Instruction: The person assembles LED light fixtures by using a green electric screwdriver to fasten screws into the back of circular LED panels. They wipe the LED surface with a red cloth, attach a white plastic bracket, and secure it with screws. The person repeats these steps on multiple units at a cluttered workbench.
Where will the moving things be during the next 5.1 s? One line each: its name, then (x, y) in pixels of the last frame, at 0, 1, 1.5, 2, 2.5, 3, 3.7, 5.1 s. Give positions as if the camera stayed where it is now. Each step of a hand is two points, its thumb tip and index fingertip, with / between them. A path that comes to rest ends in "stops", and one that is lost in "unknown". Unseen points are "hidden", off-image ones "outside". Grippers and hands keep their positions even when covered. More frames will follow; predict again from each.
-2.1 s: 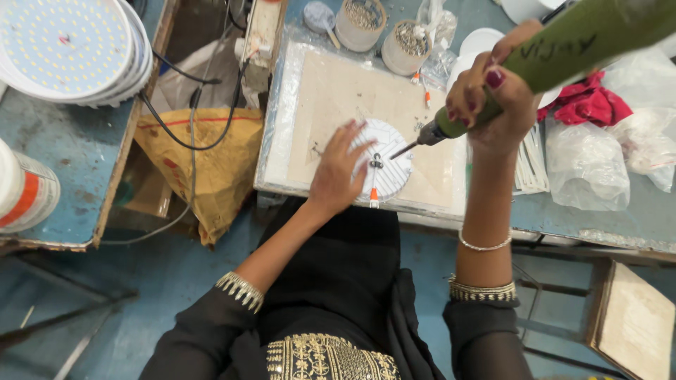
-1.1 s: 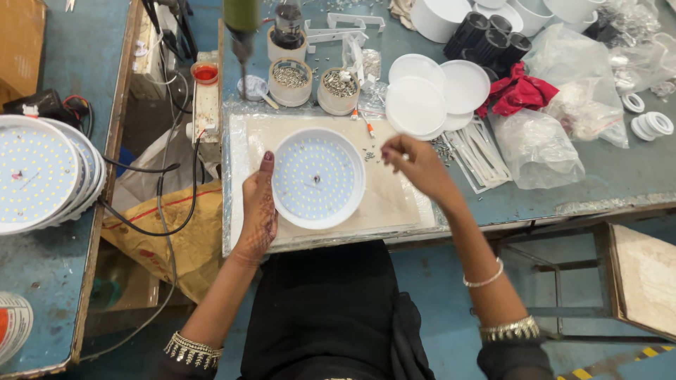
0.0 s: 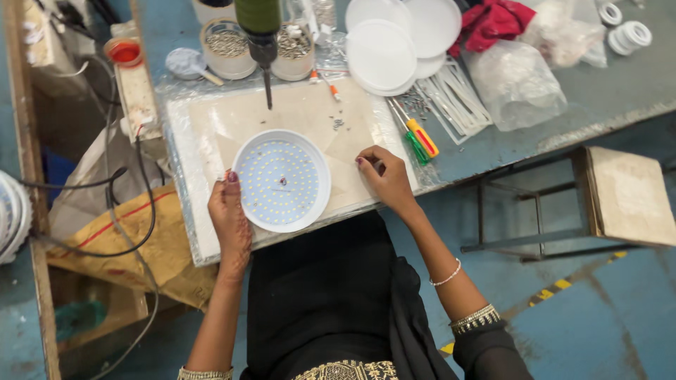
round white LED panel: (281, 180) (305, 154) (299, 168) (298, 173) (298, 170) (302, 176) (300, 172) (285, 179)
red cloth: (492, 23) outside (441, 110) (305, 194) (301, 192) (344, 180) (328, 192) (452, 147)
left hand: (231, 177)/(248, 180) (261, 149)/(265, 142) (258, 164)/(262, 155) (253, 166)/(261, 157) (254, 163)/(263, 158) (260, 158)/(268, 157) (259, 156)/(267, 157) (163, 183)/(218, 133)
right hand: (363, 161)/(362, 160) outside (463, 77)/(447, 64) (308, 213)/(282, 188) (303, 206)/(275, 188) (352, 168)/(336, 160) (318, 188)/(314, 176) (466, 122)/(440, 104)

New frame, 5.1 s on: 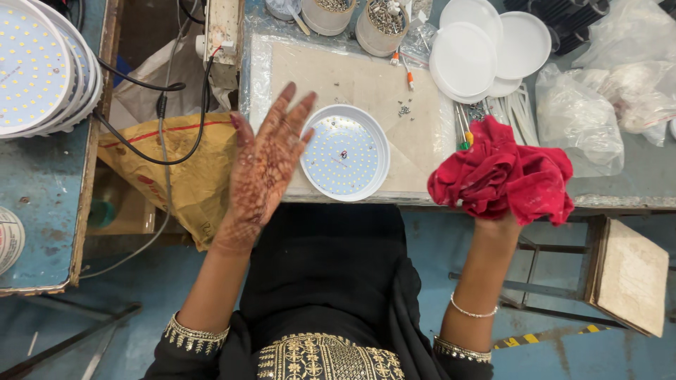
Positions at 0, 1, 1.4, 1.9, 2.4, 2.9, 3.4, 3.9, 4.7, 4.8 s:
round white LED panel: (344, 153) (344, 149) (349, 161) (357, 162) stops
red cloth: (501, 177) (345, 173) (353, 151) (339, 172) (348, 172) (309, 172) (354, 179) (359, 179) (314, 206) (313, 198)
left hand: (236, 116)/(293, 86) (302, 150)/(295, 114) (307, 153)/(299, 120) (305, 154)/(292, 113) (281, 138)/(281, 104) (247, 158)/(290, 115) (318, 244)/(317, 160) (279, 177)/(323, 147) (328, 215)/(342, 196) (327, 216)/(344, 202)
right hand: (527, 158)/(504, 132) (346, 182)/(338, 170) (367, 144)/(374, 136) (356, 165)/(360, 149) (358, 171)/(362, 154) (339, 174)/(343, 142) (360, 154)/(362, 128) (376, 168)/(385, 135) (324, 203)/(315, 173) (328, 195)/(318, 172)

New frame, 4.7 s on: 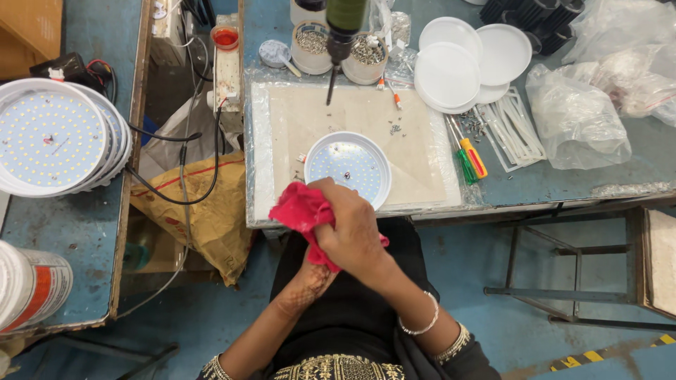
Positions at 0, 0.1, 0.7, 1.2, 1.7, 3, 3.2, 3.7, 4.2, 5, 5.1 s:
red cloth: (309, 217) (309, 211) (378, 173) (355, 165) (318, 216) (503, 93) (526, 114) stops
round white diffuser cover: (447, 76) (447, 76) (447, 76) (447, 76) (447, 76) (447, 76) (441, 70) (446, 79) (534, 124) (446, 231) (430, 231)
left hand: (333, 230)/(346, 211) (334, 232)/(350, 218) (289, 199)/(339, 178) (335, 247)/(347, 211) (291, 195)/(311, 191) (299, 171)/(294, 179) (303, 168)/(297, 172) (305, 171)/(299, 174) (307, 171)/(300, 174) (319, 179)/(316, 182) (355, 208)/(352, 190)
right hand: (320, 214)/(309, 187) (324, 207)/(312, 186) (404, 150)/(389, 136) (350, 171)/(349, 156) (304, 266)/(305, 234) (494, 98)/(517, 89) (432, 98)/(444, 89) (429, 90)/(438, 86) (599, 127)/(600, 119) (497, 218)/(493, 214) (479, 221)/(476, 216)

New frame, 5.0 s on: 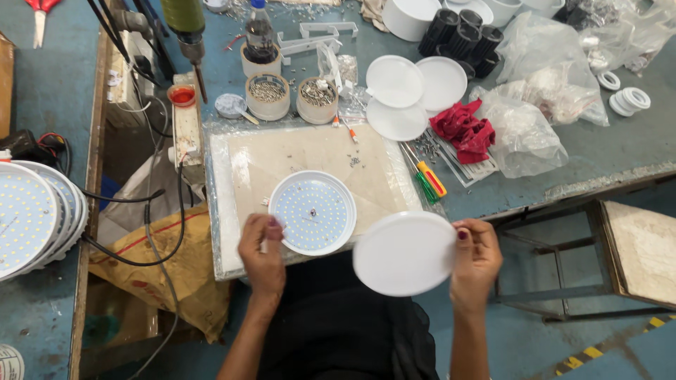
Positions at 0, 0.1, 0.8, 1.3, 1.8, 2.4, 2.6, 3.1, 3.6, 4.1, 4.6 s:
round white LED panel: (313, 213) (313, 213) (313, 213) (317, 212) (342, 198) (330, 219) (331, 221) (333, 218) (330, 214) (333, 216) (303, 229)
round white diffuser cover: (407, 253) (387, 257) (371, 248) (374, 260) (353, 263) (335, 257) (336, 253) (335, 245) (341, 231) (342, 227) (307, 231)
left hand: (283, 218)/(280, 221) (320, 243)/(314, 224) (315, 233)/(304, 196) (325, 183)/(318, 169) (330, 196)/(328, 182) (328, 232)/(311, 212) (337, 237)/(314, 213) (338, 240)/(336, 199) (338, 243)/(335, 193) (339, 234)/(339, 197) (276, 218)/(269, 190)
right hand: (460, 232)/(456, 228) (442, 237)/(439, 233) (405, 251)/(404, 243) (402, 258)/(396, 253) (393, 263)/(393, 261) (378, 268)/(368, 262) (377, 265)/(368, 260) (364, 246)/(357, 235) (340, 225)/(354, 205) (342, 227)/(362, 207) (346, 243)/(338, 227)

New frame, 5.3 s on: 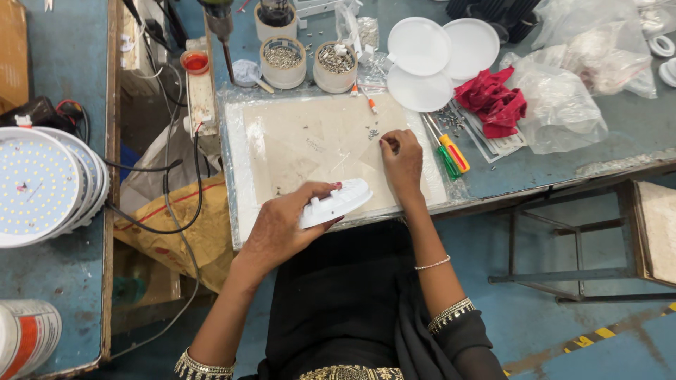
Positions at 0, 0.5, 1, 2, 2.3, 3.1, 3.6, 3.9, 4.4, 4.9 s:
green electric screwdriver: (219, 15) (219, 15) (219, 15) (219, 15) (219, 15) outside (564, 58) (558, 58) (563, 55) (536, 42)
round white LED panel: (334, 203) (337, 197) (341, 196) (339, 199) (333, 194) (334, 199) (337, 196) (339, 195) (339, 190) (338, 183)
round white diffuser cover: (337, 212) (342, 209) (345, 208) (341, 208) (336, 202) (336, 206) (340, 203) (342, 201) (342, 197) (341, 189)
left hand: (335, 221)/(330, 187) (339, 219)/(330, 193) (342, 217)/(335, 189) (336, 216)/(328, 190) (336, 208)/(323, 183) (336, 214)/(322, 191) (342, 211)/(326, 187) (344, 209)/(329, 185) (343, 205)/(329, 181) (341, 195)/(325, 174)
right hand: (381, 143)/(383, 141) (374, 184)/(370, 180) (362, 203)/(357, 199) (347, 208)/(349, 199) (341, 200)/(335, 179) outside outside/(470, 69) outside/(462, 105) outside/(461, 97) outside/(453, 53)

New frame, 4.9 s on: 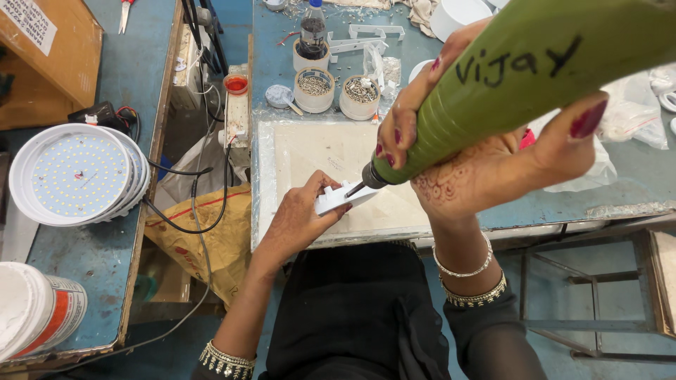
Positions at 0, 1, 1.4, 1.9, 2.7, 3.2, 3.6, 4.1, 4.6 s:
green electric screwdriver: (507, 76) (457, 65) (364, 43) (310, 41) (310, 41) (310, 41) (310, 41) (310, 41) (303, 25)
round white LED panel: (346, 196) (348, 202) (340, 215) (326, 183) (335, 213) (337, 213) (337, 208) (335, 199) (337, 202)
round white diffuser cover: (349, 203) (350, 208) (340, 215) (326, 183) (338, 223) (340, 223) (338, 217) (337, 207) (339, 209)
left hand: (348, 208)/(335, 187) (351, 214)/(337, 194) (312, 197)/(306, 190) (295, 189)/(288, 166) (334, 229)/(331, 203) (339, 229)/(336, 202) (335, 220)/(333, 196) (341, 210)/(336, 190) (342, 217)/(336, 192)
right hand: (624, 110)/(445, 82) (557, 14)/(435, 32) (398, 5)/(360, 6) (361, 195)/(358, 174) (392, 146)/(393, 142) (389, 147)/(388, 145) (344, 214)/(338, 210) (345, 206)/(347, 199) (308, 26)/outside

